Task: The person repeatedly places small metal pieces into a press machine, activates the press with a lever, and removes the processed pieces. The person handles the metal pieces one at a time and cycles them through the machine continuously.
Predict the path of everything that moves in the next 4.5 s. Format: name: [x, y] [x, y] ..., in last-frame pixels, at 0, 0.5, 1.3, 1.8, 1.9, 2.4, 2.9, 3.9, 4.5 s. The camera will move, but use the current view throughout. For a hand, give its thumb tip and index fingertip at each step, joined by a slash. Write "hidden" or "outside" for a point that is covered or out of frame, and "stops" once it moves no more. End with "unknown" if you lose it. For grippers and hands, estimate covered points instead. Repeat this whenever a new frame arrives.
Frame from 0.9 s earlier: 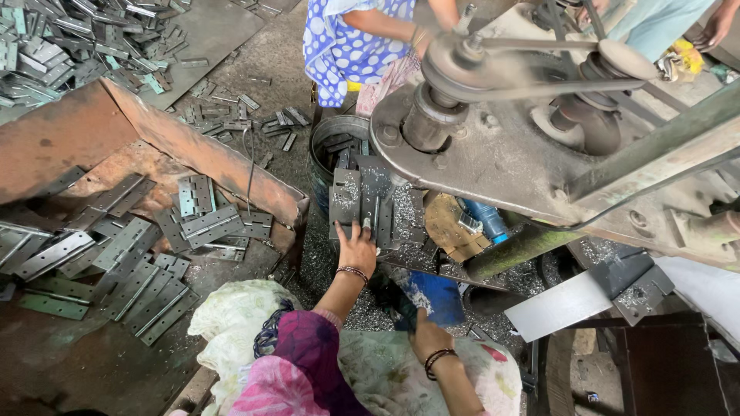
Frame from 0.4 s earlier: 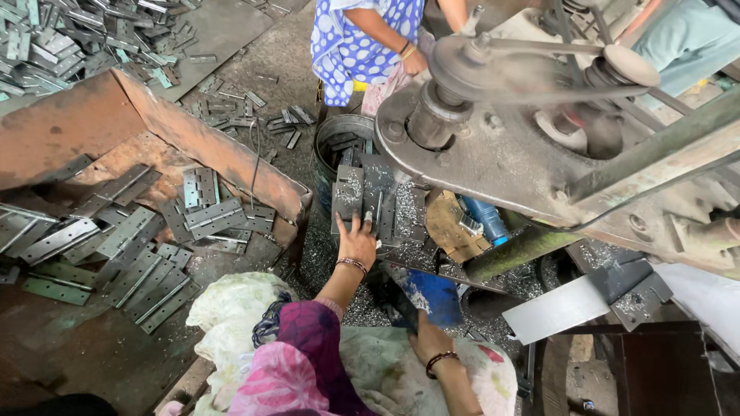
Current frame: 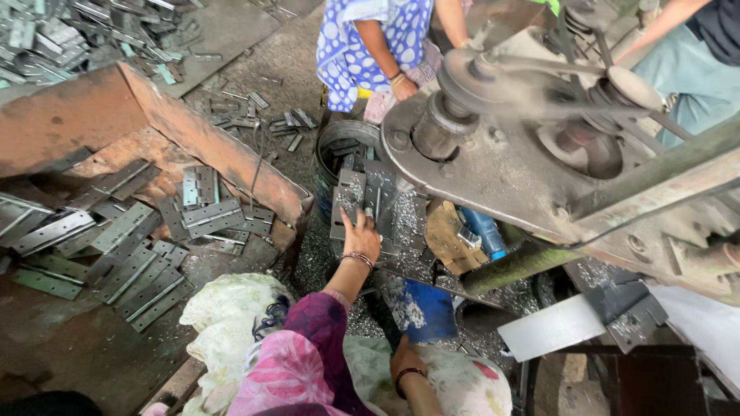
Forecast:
dark steel hinge: [379, 201] [376, 197] [384, 199] [380, 189] [379, 184] stops
steel hinge with holes: [155, 300] [155, 300] [155, 300] [155, 300] [155, 300] [155, 300] [163, 288] [332, 233] [390, 228]
dark press lever: [384, 317] [385, 324] [388, 320] [395, 307] [388, 316] [409, 307] [419, 299] [398, 306] [398, 306]
left hand: [378, 234]/[372, 223] [370, 228]/[366, 225] [373, 235]/[369, 229] [371, 224]/[366, 219] [370, 223]/[366, 217] [302, 212]/[298, 205] [194, 302]/[176, 289] [315, 225]/[303, 202] [370, 253]/[365, 247]
right hand: [395, 350]/[405, 336] [402, 350]/[411, 339] [403, 341]/[408, 338] [408, 341]/[419, 329] [398, 348]/[409, 336] [414, 341]/[430, 325] [429, 330]/[442, 304] [410, 338]/[423, 323] [405, 333]/[421, 322]

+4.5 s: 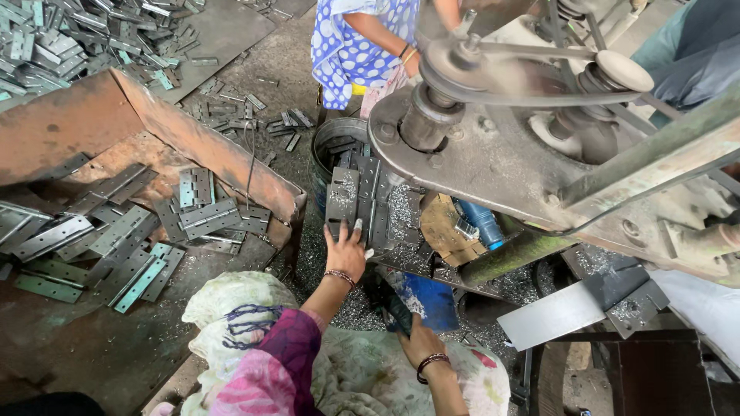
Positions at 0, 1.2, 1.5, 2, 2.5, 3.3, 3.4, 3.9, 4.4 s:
steel hinge with holes: [373, 224] [363, 215] [361, 211] [362, 207] [356, 200] [356, 199] [357, 202] [356, 185] [354, 178]
left hand: [363, 252]/[358, 246] [368, 243]/[363, 237] [372, 240]/[364, 232] [369, 234]/[364, 230] [370, 230]/[365, 223] [372, 231]/[364, 225] [367, 237]/[363, 232] [365, 223]/[362, 216] [366, 208]/[362, 203]
right hand: [400, 331]/[416, 320] [400, 332]/[413, 322] [400, 333]/[411, 325] [400, 333]/[412, 322] [397, 337]/[409, 329] [398, 326]/[406, 320] [396, 327]/[407, 318] [395, 337]/[402, 328] [398, 338]/[409, 330]

